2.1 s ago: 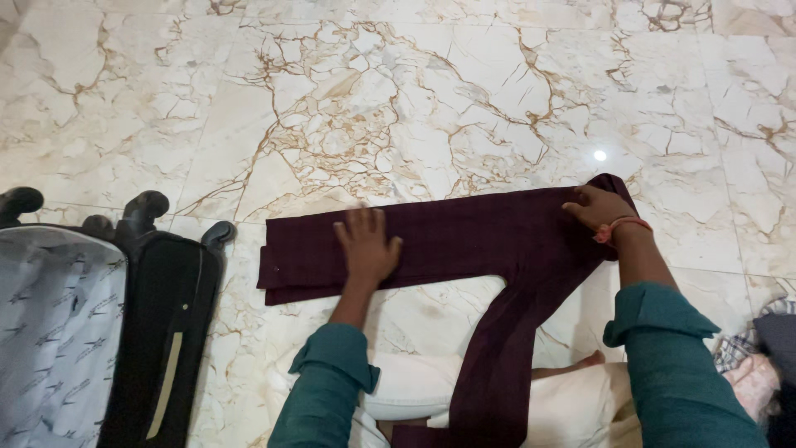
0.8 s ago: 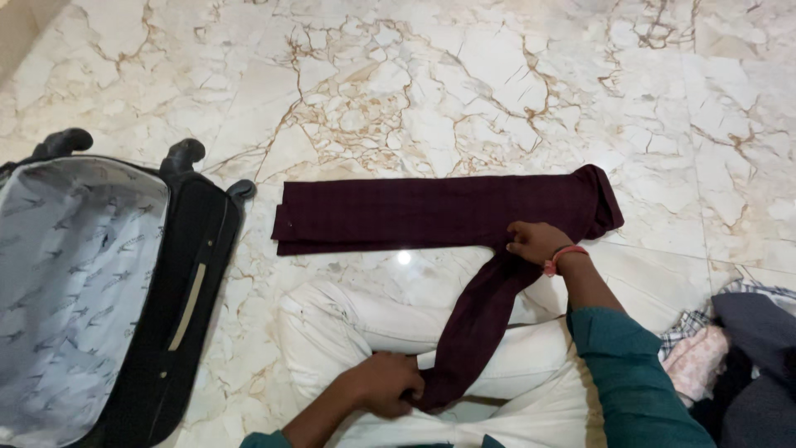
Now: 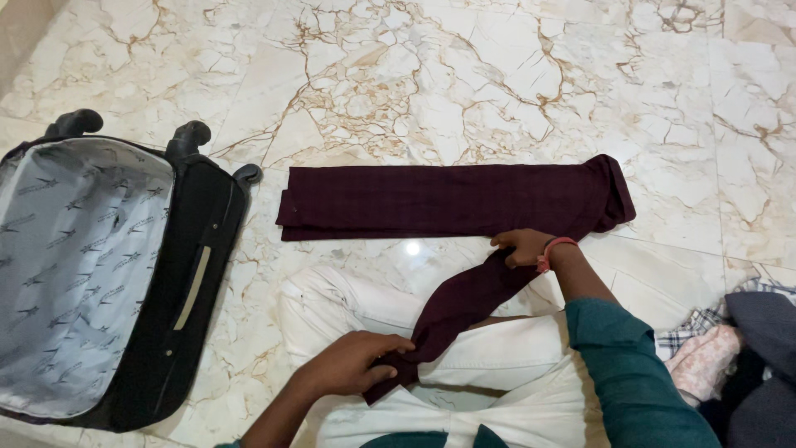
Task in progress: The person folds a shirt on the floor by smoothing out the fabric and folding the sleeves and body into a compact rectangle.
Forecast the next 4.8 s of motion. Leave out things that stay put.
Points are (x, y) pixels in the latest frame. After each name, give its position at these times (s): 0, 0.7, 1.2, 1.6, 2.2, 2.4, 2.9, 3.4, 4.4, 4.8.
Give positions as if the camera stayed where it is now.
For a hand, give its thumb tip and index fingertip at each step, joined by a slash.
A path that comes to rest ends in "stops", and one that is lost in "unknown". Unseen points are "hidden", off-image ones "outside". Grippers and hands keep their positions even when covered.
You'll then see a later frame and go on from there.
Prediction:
dark maroon shirt: (473, 203) (473, 206) (477, 199) (476, 200) (477, 200) (470, 202) (462, 203) (454, 200) stops
left hand: (393, 370)/(408, 341) (405, 391)/(408, 386) (438, 359)/(429, 316) (452, 310)/(464, 299) (374, 281)/(383, 260) (370, 261)/(398, 234) (327, 186)/(317, 178) (302, 146)/(287, 127) (275, 159)/(261, 143) (285, 185)/(274, 176)
right hand: (508, 264)/(491, 244) (490, 288)/(475, 272) (487, 294)/(475, 297) (497, 263)/(485, 258) (480, 260)/(465, 250) (485, 273)/(473, 254) (540, 232)/(532, 222) (573, 203)/(571, 195) (549, 200)/(557, 178) (511, 198)/(513, 180)

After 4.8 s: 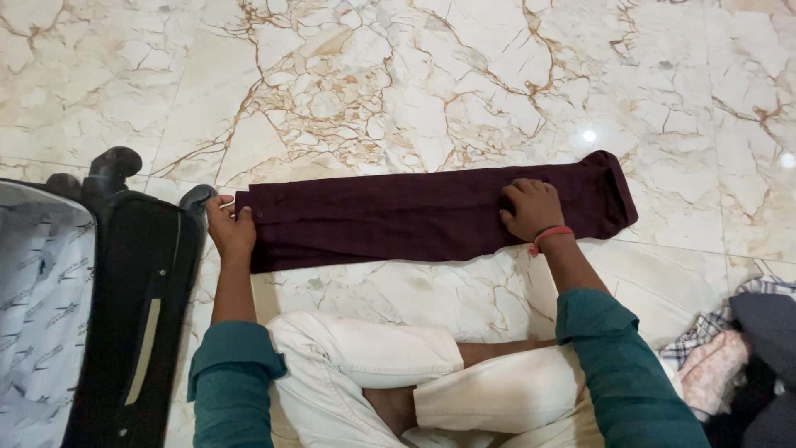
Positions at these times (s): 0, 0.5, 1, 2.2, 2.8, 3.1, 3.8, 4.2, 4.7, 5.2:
dark maroon shirt: (442, 215) (436, 220) (442, 210) (449, 217) (451, 211) (444, 212) (473, 209) (500, 213) (505, 214) (478, 220)
left hand: (247, 209)/(232, 199) (237, 208)/(235, 200) (274, 209)/(238, 193) (499, 255)/(485, 245) (424, 212)/(402, 179) (355, 200)/(324, 185) (305, 199)/(276, 196) (331, 211)/(312, 215) (335, 212)/(329, 204) (309, 215)/(308, 205)
right hand: (504, 211)/(506, 189) (504, 201)/(507, 196) (490, 195)/(498, 170) (570, 160)/(566, 166) (418, 209)/(423, 185) (434, 208)/(445, 180) (481, 196)/(500, 169) (509, 198)/(524, 172) (456, 182)/(483, 151) (368, 219)/(378, 197)

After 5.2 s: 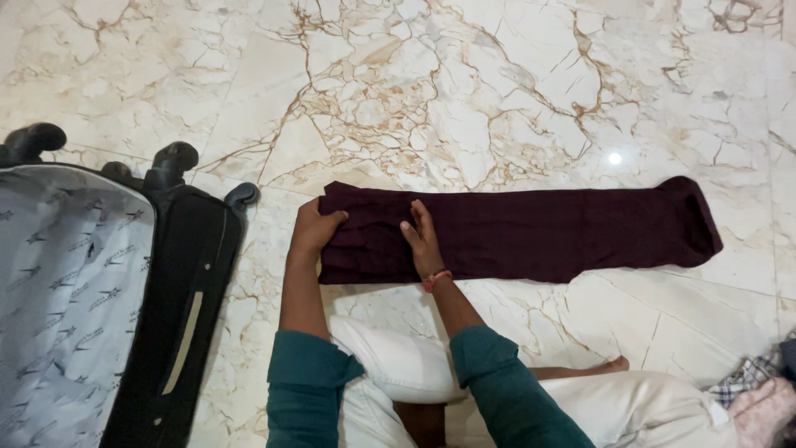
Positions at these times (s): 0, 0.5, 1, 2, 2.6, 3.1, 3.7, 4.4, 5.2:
dark maroon shirt: (516, 234) (516, 230) (543, 229) (542, 231) (547, 229) (552, 229) (551, 225) (548, 225) (523, 238)
left hand: (347, 216)/(346, 205) (389, 213)/(378, 190) (470, 261)/(458, 213) (466, 280)/(467, 211) (457, 276)/(442, 206) (463, 272)/(449, 207) (451, 270)/(443, 210) (449, 267)/(410, 203) (409, 205)/(400, 189)
right hand: (404, 224)/(415, 203) (395, 228)/(390, 216) (471, 199)/(453, 205) (458, 231)/(476, 213) (482, 219)/(501, 190) (502, 216)/(518, 184) (408, 234)/(414, 204) (463, 221)/(494, 189) (442, 234)/(461, 209)

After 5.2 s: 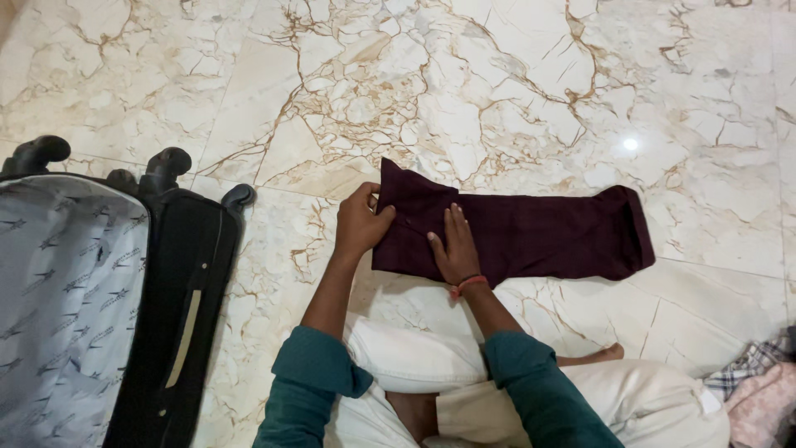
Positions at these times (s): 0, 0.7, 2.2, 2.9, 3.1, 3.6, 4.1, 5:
dark maroon shirt: (510, 234) (502, 238) (493, 242) (477, 254) (477, 257) (476, 258) (477, 257) (455, 232)
left hand: (393, 207)/(383, 192) (505, 220)/(493, 207) (436, 232)/(423, 225) (514, 290)/(523, 256) (519, 310)/(505, 263) (497, 278)/(466, 227) (457, 238)/(436, 222) (443, 249)/(429, 231)
right hand: (431, 235)/(450, 208) (501, 201)/(475, 215) (459, 243)/(479, 212) (548, 209)/(533, 213) (520, 220)/(536, 206) (477, 237)/(490, 212) (482, 238)/(496, 213) (506, 219)/(516, 207)

